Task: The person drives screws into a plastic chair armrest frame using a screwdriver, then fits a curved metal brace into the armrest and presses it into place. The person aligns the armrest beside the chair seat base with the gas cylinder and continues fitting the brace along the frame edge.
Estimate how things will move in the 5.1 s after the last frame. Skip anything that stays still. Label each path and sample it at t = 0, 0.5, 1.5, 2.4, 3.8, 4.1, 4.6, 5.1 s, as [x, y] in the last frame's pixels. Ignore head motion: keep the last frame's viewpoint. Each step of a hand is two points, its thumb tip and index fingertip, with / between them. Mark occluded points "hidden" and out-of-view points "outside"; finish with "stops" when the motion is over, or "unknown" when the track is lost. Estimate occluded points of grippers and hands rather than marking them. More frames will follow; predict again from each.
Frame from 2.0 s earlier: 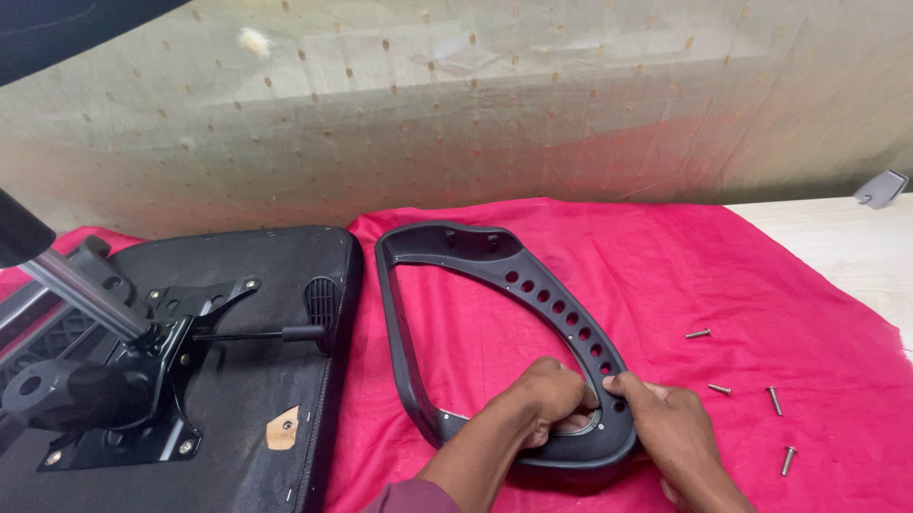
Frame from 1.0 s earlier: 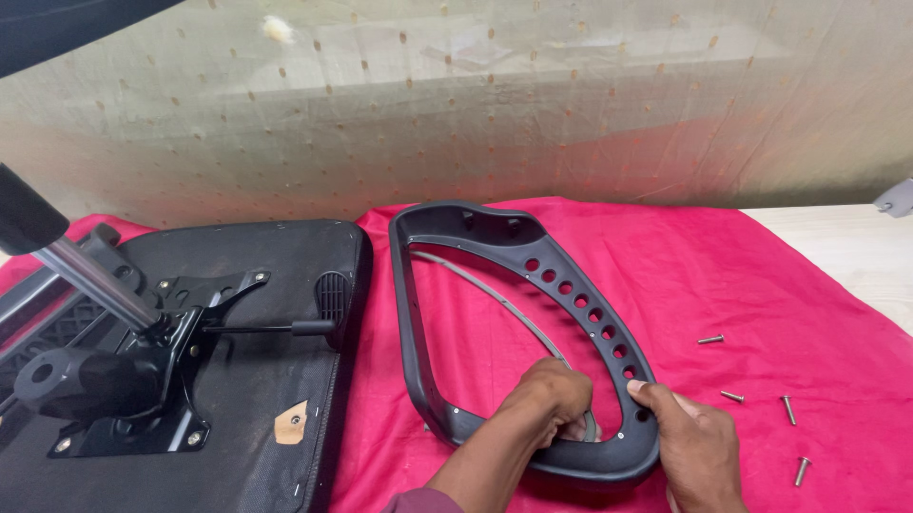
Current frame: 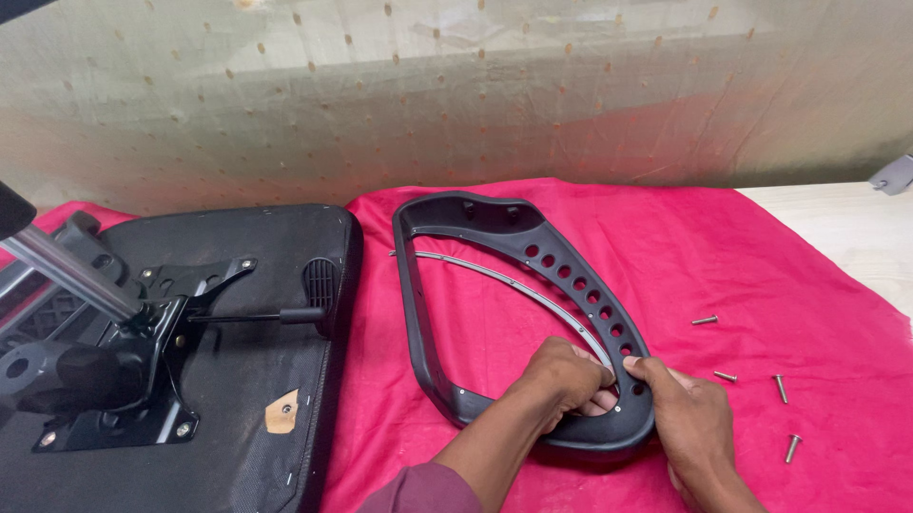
left hand: [612, 374]/[611, 382] [608, 371]/[613, 382] [588, 408]/[549, 410] [546, 486]/[545, 435] [464, 392]/[455, 401] [467, 397]/[455, 401] [473, 411]/[462, 406] [475, 411]/[463, 406]
right hand: [636, 362]/[621, 376] [631, 363]/[610, 376] [654, 378]/[649, 380] [559, 414]/[561, 412] [530, 408]/[535, 419] [536, 404]/[534, 418] [523, 400]/[528, 416] [523, 402]/[516, 411]

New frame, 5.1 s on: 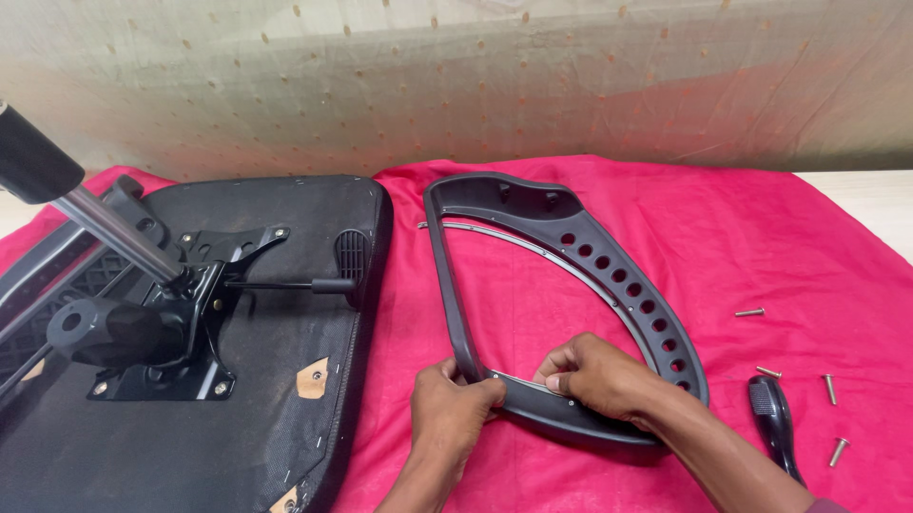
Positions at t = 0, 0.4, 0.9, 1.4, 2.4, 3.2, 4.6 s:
curved metal brace: [622, 309] [620, 309] [620, 312] [620, 313] [624, 312] [601, 285] [624, 316]
left hand: [499, 390]/[487, 383] [498, 389]/[486, 381] [493, 385]/[480, 383] [488, 376]/[482, 379] [496, 361]/[498, 378] [498, 361]/[501, 365] [487, 362]/[488, 365]
right hand: [548, 384]/[540, 392] [550, 387]/[535, 392] [546, 385]/[531, 391] [541, 382]/[527, 391] [507, 364]/[497, 357] [600, 305]/[606, 267] [529, 384]/[532, 396]

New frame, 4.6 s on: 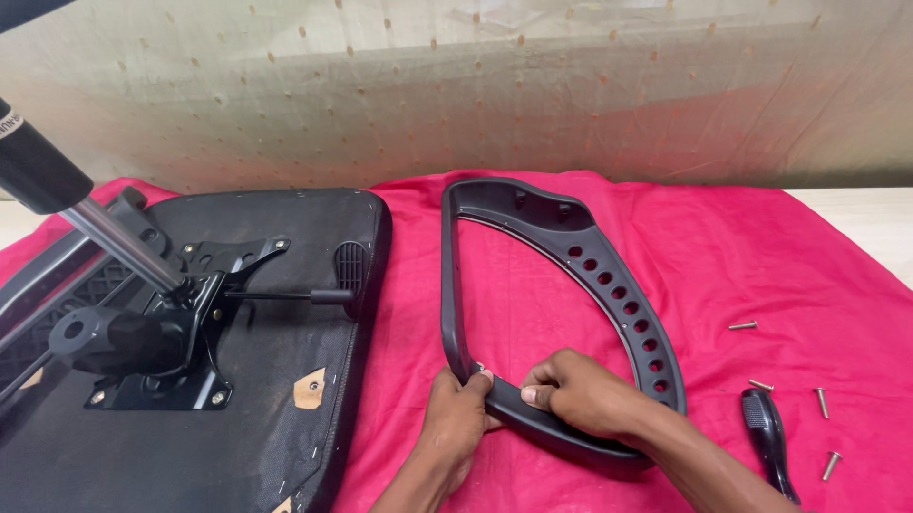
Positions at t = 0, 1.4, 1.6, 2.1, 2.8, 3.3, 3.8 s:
curved metal brace: [616, 326] [625, 332] [623, 326] [612, 321] [591, 302] [607, 327] [614, 333]
left hand: [483, 373]/[483, 376] [502, 384]/[503, 395] [499, 386]/[506, 393] [498, 375]/[497, 388] [495, 375]/[500, 388] [484, 382]/[489, 388] [485, 385]/[486, 386]
right hand: [524, 395]/[527, 407] [651, 356]/[644, 355] [653, 357]/[641, 356] [640, 354]/[630, 353] [590, 338]/[597, 341] [523, 399]/[536, 418] [519, 397]/[520, 411]

